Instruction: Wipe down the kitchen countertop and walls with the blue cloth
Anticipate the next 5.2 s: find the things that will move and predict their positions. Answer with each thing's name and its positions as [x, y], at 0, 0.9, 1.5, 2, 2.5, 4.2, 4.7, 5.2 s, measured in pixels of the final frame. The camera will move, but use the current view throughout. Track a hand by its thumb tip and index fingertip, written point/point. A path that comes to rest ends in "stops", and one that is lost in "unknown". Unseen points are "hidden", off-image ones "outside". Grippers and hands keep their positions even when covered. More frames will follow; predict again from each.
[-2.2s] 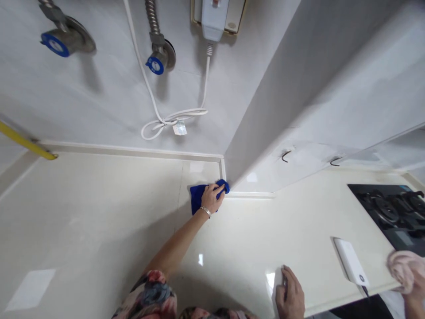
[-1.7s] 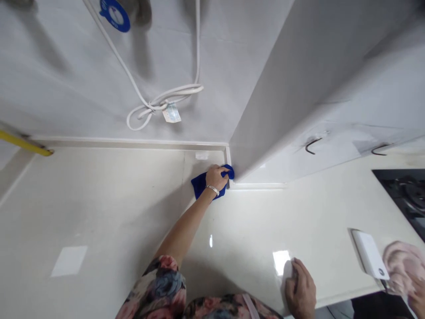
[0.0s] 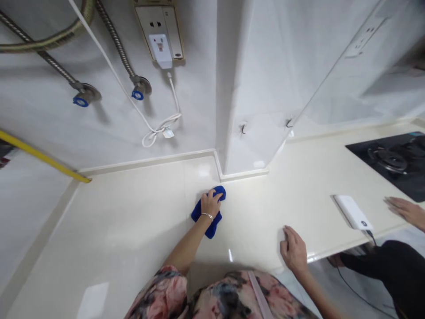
blue cloth: [209, 212] [204, 208] [205, 175] [204, 193] [222, 211] [139, 290] [137, 288] [143, 285]
left hand: [218, 201]/[222, 195] [207, 194]/[210, 189] [209, 164]/[210, 159] [213, 181]/[216, 175] [240, 212]/[244, 204] [155, 263]/[153, 252] [154, 259]/[153, 249] [158, 259]/[151, 248]

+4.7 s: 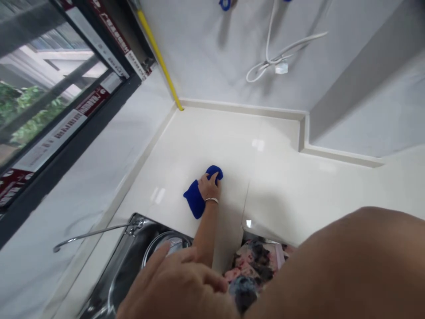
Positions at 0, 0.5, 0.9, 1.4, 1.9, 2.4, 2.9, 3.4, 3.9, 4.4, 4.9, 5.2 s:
blue cloth: [202, 191] [206, 191] [204, 194] [216, 176] [231, 143] [199, 127] [152, 168] [131, 200] [153, 173] [116, 207] [135, 179] [154, 147]
left hand: [216, 179]/[216, 173] [220, 181]/[216, 171] [193, 196]/[188, 186] [171, 215]/[166, 206] [163, 204]/[150, 205] [163, 206]/[150, 205] [163, 206]/[150, 205] [166, 209]/[152, 207] [164, 207]/[150, 206] [168, 209]/[154, 205] [165, 207]/[151, 206] [164, 207]/[150, 205]

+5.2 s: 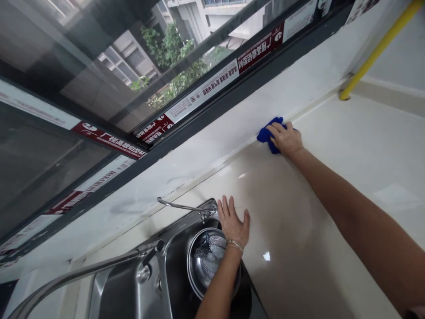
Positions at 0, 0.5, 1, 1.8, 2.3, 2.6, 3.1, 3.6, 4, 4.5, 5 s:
blue cloth: [273, 134] [259, 156] [213, 180] [214, 173] [246, 155] [271, 139] [300, 120] [304, 121] [262, 155] [270, 183] outside
left hand: [244, 212]/[232, 197] [245, 211]/[232, 197] [245, 215]/[231, 200] [246, 216]/[233, 201] [242, 211]/[231, 197] [241, 210]/[230, 196] [241, 210]/[230, 195] [242, 209]/[231, 194] [242, 208]/[230, 195] [239, 203]/[227, 192] [241, 202]/[227, 191]
right hand: [272, 136]/[269, 127] [249, 159]/[252, 155] [210, 188]/[209, 185] [206, 182]/[196, 177] [241, 159]/[232, 151] [267, 142]/[259, 131] [293, 116]/[297, 104] [291, 125]/[303, 107] [252, 161]/[251, 149] [264, 195]/[259, 181] outside

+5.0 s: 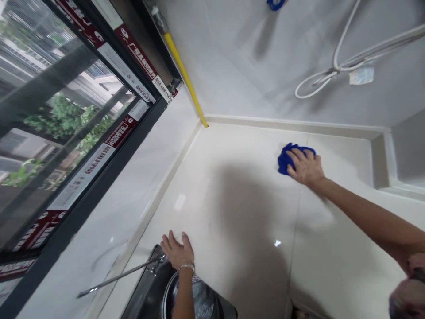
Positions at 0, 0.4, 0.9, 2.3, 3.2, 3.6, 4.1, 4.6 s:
blue cloth: [296, 159] [253, 152] [245, 240] [192, 160] [266, 240] [257, 169] [197, 237] [257, 224]
left hand: [181, 233]/[169, 232] [183, 233]/[169, 232] [182, 233]/[170, 231] [183, 238]/[171, 234] [180, 239]/[173, 232] [182, 238]/[174, 231] [177, 241]/[174, 231] [198, 244]/[183, 239]
right hand: [285, 165]/[284, 153] [245, 160]/[246, 147] [250, 253]/[232, 237] [185, 167]/[186, 157] [268, 250]/[252, 235] [249, 173]/[251, 159] [197, 253]/[184, 237] [254, 239]/[244, 219]

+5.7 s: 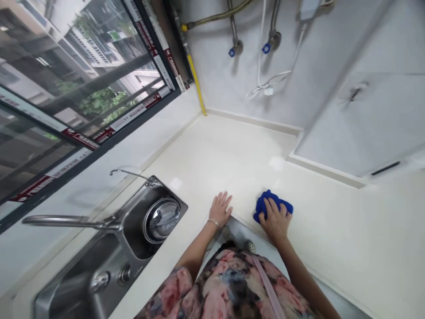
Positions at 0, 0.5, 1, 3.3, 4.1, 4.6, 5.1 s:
blue cloth: [272, 207] [305, 228] [313, 208] [319, 233] outside outside [402, 193]
left hand: [230, 208]/[231, 196] [209, 204]/[211, 197] [195, 176]/[192, 168] [248, 160]/[242, 157] unknown
right hand: [264, 212]/[265, 199] [293, 230]/[296, 215] [301, 203]/[316, 197] [304, 231]/[318, 220] [415, 191]/outside outside [382, 189]/[387, 180]

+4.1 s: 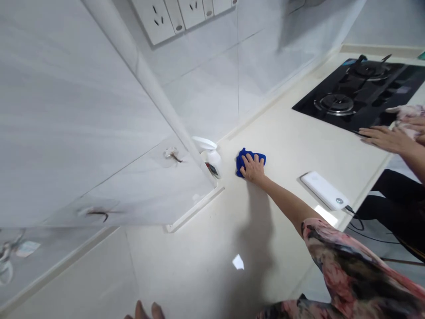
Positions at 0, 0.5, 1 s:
blue cloth: [250, 162] [240, 147] [242, 173]
right hand: [242, 167]/[243, 157] [230, 149]/[233, 142] [236, 182]/[231, 172]

